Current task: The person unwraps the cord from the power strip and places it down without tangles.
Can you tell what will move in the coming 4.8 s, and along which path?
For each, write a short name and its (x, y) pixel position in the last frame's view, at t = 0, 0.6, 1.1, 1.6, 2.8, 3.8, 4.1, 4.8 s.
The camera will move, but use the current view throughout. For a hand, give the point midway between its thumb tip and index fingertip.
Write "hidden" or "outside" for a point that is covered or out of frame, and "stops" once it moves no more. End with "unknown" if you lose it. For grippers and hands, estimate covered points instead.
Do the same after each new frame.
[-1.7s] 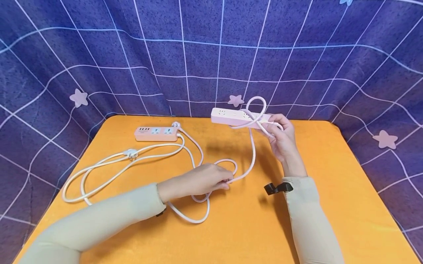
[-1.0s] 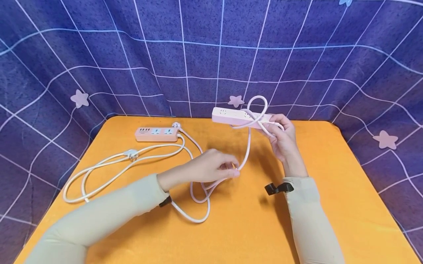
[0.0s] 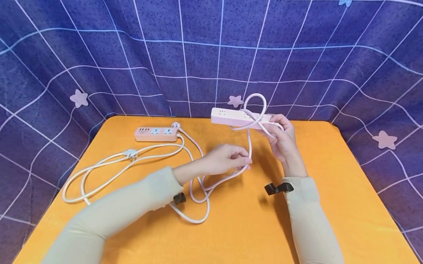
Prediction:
left hand: (246, 163) (235, 147) (224, 138) (210, 121) (204, 117) (193, 173) (191, 188) (187, 195)

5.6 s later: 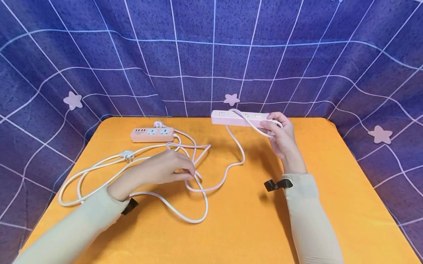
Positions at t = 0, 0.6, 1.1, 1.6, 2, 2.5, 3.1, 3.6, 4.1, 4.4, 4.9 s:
pale pink power strip with cord: (245, 119) (245, 118) (246, 118) (245, 119) (245, 119) (245, 119) (246, 119) (250, 120) (254, 119) (259, 118) (262, 114)
left hand: (188, 179) (217, 152) (229, 143) (230, 138) (231, 138) (231, 139) (228, 136) (220, 123) (215, 115) (217, 110) (221, 107)
right hand: (261, 122) (261, 122) (262, 121) (261, 122) (261, 121) (262, 122) (265, 122) (268, 122) (272, 122) (277, 121) (279, 118)

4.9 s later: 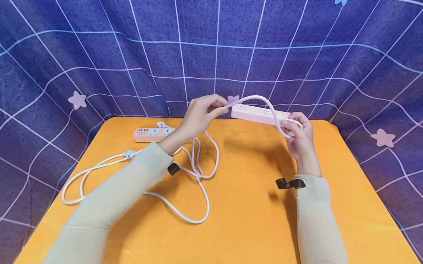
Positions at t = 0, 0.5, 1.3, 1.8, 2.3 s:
pale pink power strip with cord: (264, 116) (263, 115) (267, 116) (273, 123) (272, 128)
left hand: (224, 109) (224, 129) (240, 158) (251, 171) (259, 176)
right hand: (281, 120) (278, 121) (283, 119) (288, 125) (285, 128)

